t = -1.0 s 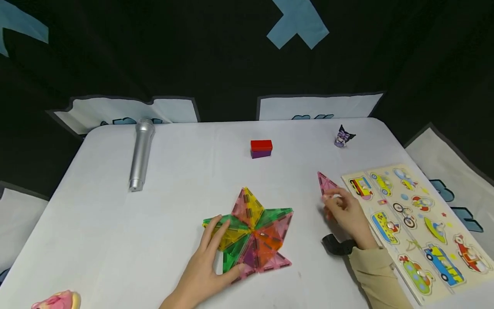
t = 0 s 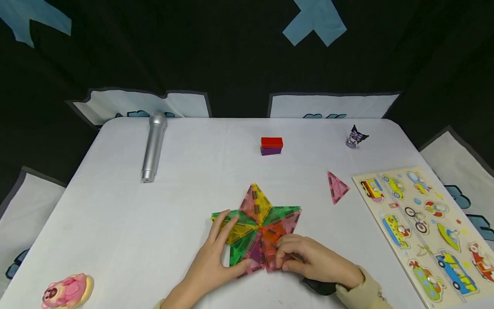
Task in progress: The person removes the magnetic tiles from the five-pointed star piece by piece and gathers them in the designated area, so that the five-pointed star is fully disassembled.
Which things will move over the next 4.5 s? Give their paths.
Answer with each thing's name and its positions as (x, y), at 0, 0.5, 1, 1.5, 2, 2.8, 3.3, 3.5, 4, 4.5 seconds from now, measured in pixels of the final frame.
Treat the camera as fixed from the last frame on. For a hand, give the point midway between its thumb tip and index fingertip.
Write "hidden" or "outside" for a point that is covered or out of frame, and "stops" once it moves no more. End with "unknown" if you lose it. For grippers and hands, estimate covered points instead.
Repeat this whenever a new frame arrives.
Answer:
pink triangular tile: (278, 259) (305, 180) (309, 182) stops
orange triangular tile: (269, 250) (269, 250) (269, 250) (269, 246) (272, 247) (282, 214) (278, 184) stops
right hand: (274, 267) (298, 186) (301, 186) (262, 241) (264, 243) (277, 207) (278, 178) (277, 186) (250, 245) (251, 249)

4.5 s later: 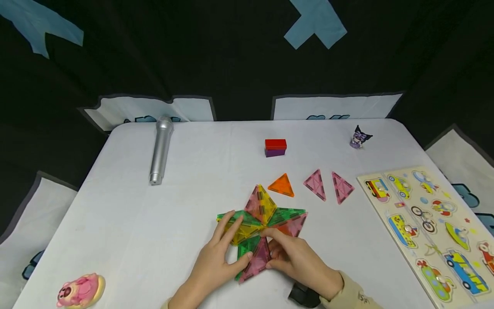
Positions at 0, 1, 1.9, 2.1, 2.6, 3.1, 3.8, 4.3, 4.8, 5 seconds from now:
pink triangular tile: (259, 260) (331, 219) (349, 220) stops
green triangular tile: (246, 246) (246, 246) (246, 246) (246, 246) (246, 255) (246, 263) (310, 214) (306, 217) (306, 221) (306, 221)
yellow triangular tile: (245, 233) (245, 233) (245, 233) (245, 233) (238, 232) (233, 232) (233, 238) stops
green triangular tile: (246, 218) (246, 218) (246, 218) (246, 218) (244, 218) (240, 219) (238, 222) stops
green triangular tile: (284, 215) (284, 215) (284, 215) (284, 215) (281, 215) (278, 219) (277, 219) stops
pink triangular tile: (295, 226) (295, 226) (295, 226) (295, 226) (291, 228) (289, 231) stops
left hand: (241, 232) (241, 231) (241, 231) (241, 230) (235, 230) (230, 230) stops
right hand: (256, 249) (333, 206) (301, 216) (260, 239) (240, 248) (241, 255) (305, 209) (302, 211) (269, 237) (245, 257)

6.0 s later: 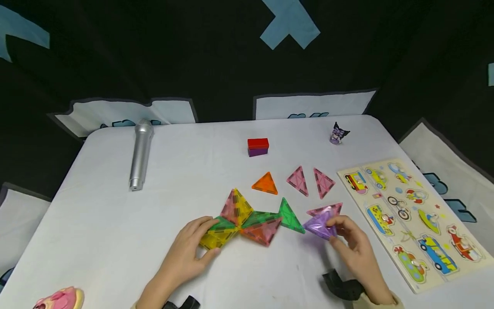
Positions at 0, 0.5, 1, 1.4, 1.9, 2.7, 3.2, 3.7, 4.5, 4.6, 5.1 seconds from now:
purple triangular tile: (320, 225) (352, 233) stops
yellow triangular tile: (215, 238) (215, 238) (215, 238) (216, 249) (216, 249) (214, 251) (213, 249) (213, 250) (210, 244) (209, 244) (201, 216)
green triangular tile: (222, 224) (222, 224) (222, 224) (224, 235) (223, 234) (225, 235) (218, 234) stops
orange triangular tile: (255, 233) (255, 233) (255, 233) (252, 247) stops
green triangular tile: (259, 219) (259, 219) (259, 219) (257, 230) stops
left hand: (214, 233) (214, 235) (213, 239) (216, 245) (216, 243) (217, 249) (208, 246) (206, 248) (203, 249) (202, 250) (196, 215)
right hand: (318, 228) (339, 231) (266, 230) (232, 237) (229, 239) (228, 241) stops

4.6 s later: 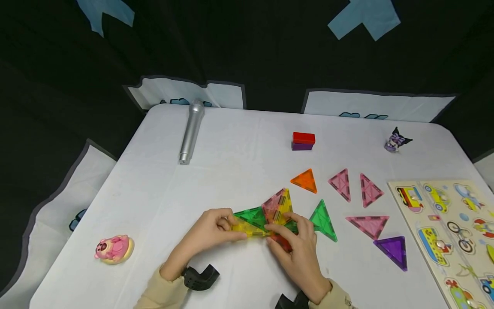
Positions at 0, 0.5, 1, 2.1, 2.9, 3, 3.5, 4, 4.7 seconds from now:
yellow triangular tile: (245, 228) (240, 200) (261, 174) (256, 173) stops
green triangular tile: (252, 216) (252, 216) (252, 216) (253, 223) (253, 228) (253, 227) (236, 192) (229, 186) (230, 186)
small yellow triangular tile: hidden (257, 234) (257, 234) (257, 234) (259, 244) (259, 244) (260, 237) stops
left hand: (237, 232) (234, 198) (254, 170) (240, 222) (236, 225) (236, 226) (220, 193) (212, 181) (253, 232)

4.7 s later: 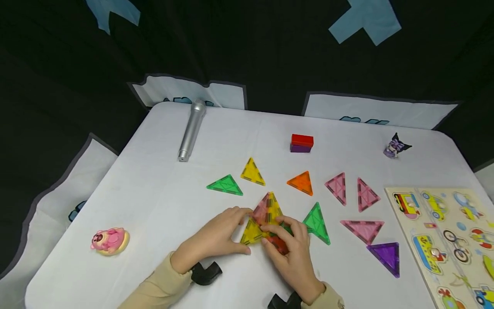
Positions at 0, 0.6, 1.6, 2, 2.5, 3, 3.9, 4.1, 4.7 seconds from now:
small yellow triangular tile: (252, 233) (241, 216) (217, 162) stops
pink triangular tile: (261, 209) (261, 209) (261, 209) (253, 215) (253, 213) (253, 215) (187, 192) stops
yellow triangular tile: (274, 208) (274, 208) (274, 208) (274, 208) (274, 208) (274, 208) (274, 208) (274, 208) (256, 213)
left hand: (247, 230) (228, 209) (235, 198) (248, 215) (248, 216) (246, 216) (181, 189) (182, 189) (253, 215)

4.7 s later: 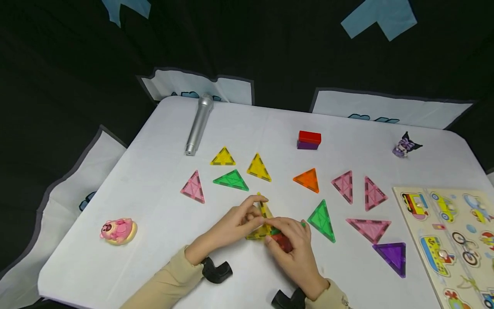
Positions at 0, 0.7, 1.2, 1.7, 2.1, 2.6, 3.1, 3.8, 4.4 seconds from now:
yellow triangular tile: (264, 209) (265, 215) (229, 207) (224, 206) stops
small yellow triangular tile: (259, 233) (259, 233) (259, 233) (259, 233) (268, 228) (259, 208) (266, 204) (261, 203) (261, 203)
orange triangular tile: (281, 241) (281, 241) (281, 241) (281, 241) (281, 241) (281, 241) (277, 242) (273, 239) (268, 236)
left hand: (259, 211) (257, 211) (223, 206) (238, 224) (259, 224) (249, 205) (256, 199) (266, 235) (262, 239)
right hand: (259, 228) (262, 230) (262, 231) (262, 232) (264, 231) (263, 233) (261, 234) (266, 238) (268, 235)

